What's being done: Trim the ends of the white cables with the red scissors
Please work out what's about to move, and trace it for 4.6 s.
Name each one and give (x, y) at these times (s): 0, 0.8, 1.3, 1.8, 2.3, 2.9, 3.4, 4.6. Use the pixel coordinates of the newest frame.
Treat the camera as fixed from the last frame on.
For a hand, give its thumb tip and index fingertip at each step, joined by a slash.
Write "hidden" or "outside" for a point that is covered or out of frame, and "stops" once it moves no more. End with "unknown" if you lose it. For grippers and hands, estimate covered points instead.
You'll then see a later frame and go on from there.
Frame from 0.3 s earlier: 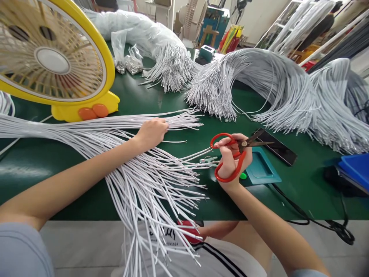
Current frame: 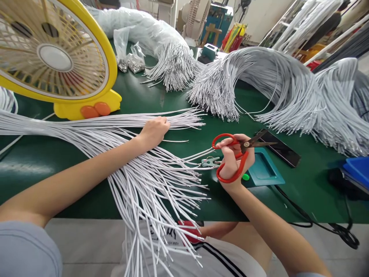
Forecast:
white cable: hidden hidden (203, 170) (192, 141) (195, 144) (172, 127) hidden hidden
white cable: hidden hidden hidden hidden hidden hidden (196, 154) (190, 139)
left hand: (163, 126)/(165, 131) (167, 127)/(170, 126) (204, 173)/(201, 177) (195, 147)/(195, 145) (198, 146)/(198, 151) (165, 132)/(169, 135) (194, 150)/(195, 155) (190, 136)/(197, 133)

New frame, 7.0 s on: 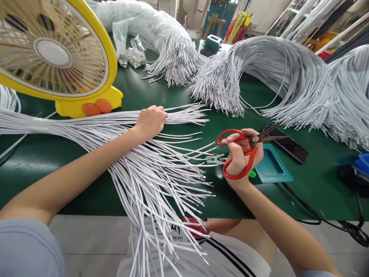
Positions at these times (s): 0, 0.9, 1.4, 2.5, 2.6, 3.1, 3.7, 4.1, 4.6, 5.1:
white cable: hidden (217, 184) (213, 169) (207, 151) (206, 151) (169, 115) hidden hidden hidden hidden
white cable: hidden hidden hidden hidden hidden hidden (205, 151) (218, 189) (205, 157) (207, 155)
left hand: (167, 119)/(168, 121) (215, 183)/(218, 188) (213, 171)/(209, 181) (209, 152)/(203, 169) (209, 152)/(204, 168) (168, 121)/(166, 125) (203, 150)/(201, 156) (219, 190)/(217, 193) (207, 160)/(200, 169) (209, 154)/(204, 159)

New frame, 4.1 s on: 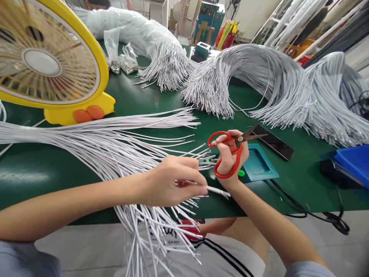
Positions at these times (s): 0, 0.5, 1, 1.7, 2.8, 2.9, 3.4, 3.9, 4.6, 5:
white cable: (207, 188) (195, 158) (197, 156) (158, 117) hidden hidden hidden hidden hidden hidden
white cable: hidden hidden hidden hidden (190, 142) (190, 141) (191, 147) (157, 116) (179, 125) hidden
left hand: (207, 188)/(206, 191) (197, 161)/(191, 170) (199, 155)/(195, 160) (157, 123)/(157, 126) (192, 145)/(192, 150) (193, 144)/(191, 149) (196, 149)/(197, 157) (157, 122)/(157, 124) (175, 123)/(173, 129) (213, 223)/(208, 227)
right hand: (219, 142)/(228, 133) (219, 142)/(228, 133) (219, 142)/(227, 133) (220, 141)/(230, 132) (219, 141)/(227, 131) (218, 141)/(226, 132) (214, 143)/(219, 135) (222, 141)/(229, 132) stops

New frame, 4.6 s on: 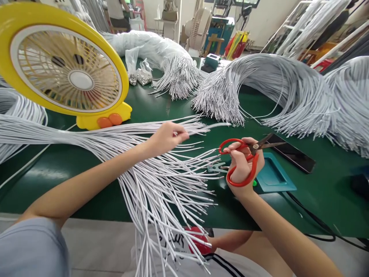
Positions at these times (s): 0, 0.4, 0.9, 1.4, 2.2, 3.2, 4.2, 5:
red-handled scissors: (249, 151) (247, 152) (244, 149) stops
white cable: hidden (219, 222) (202, 156) (200, 152) (204, 157) (209, 173) (170, 121) hidden
left hand: (186, 131)/(184, 136) (222, 229)/(217, 234) (204, 159)/(204, 159) (207, 154)/(203, 158) (208, 161)/(202, 160) (216, 182)/(210, 178) (171, 123)/(168, 125) (205, 156)/(203, 154)

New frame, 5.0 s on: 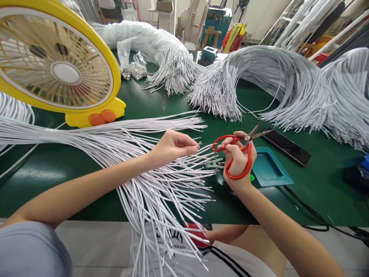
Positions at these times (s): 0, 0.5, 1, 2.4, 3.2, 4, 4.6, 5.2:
red-handled scissors: (242, 143) (241, 143) (241, 142) (215, 157) (204, 154) (204, 151) (203, 154) (204, 155)
white cable: (197, 146) (194, 144) (194, 143) (192, 151) (187, 146) stops
left hand: (201, 152)/(199, 150) (194, 145)/(195, 150) (194, 144)/(195, 151) (194, 152)/(192, 156) (194, 144)/(190, 150) stops
right hand: (227, 144)/(234, 133) (227, 143)/(233, 132) (226, 142)/(233, 132) (199, 156)/(203, 147) (201, 153)/(197, 146) (204, 151)/(198, 144) (202, 153)/(199, 147) (199, 157)/(204, 153)

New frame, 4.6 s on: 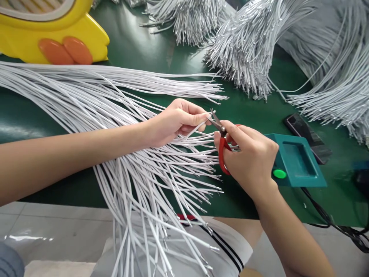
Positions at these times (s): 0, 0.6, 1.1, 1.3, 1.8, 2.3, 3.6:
red-handled scissors: (224, 135) (224, 137) (222, 138) (222, 137) (224, 138) (224, 139) (296, 153)
left hand: (217, 116)/(207, 128) (212, 119)/(207, 128) (210, 117)/(208, 128) (211, 118)/(202, 130) (212, 118)/(203, 130) (213, 119)/(203, 131) (246, 269)/(219, 237)
right hand: (222, 133)/(219, 125) (217, 139)/(223, 133) (215, 140)/(225, 138) (214, 140)/(223, 135) (212, 141)/(222, 137) (214, 140)/(224, 138) (276, 139)/(283, 129)

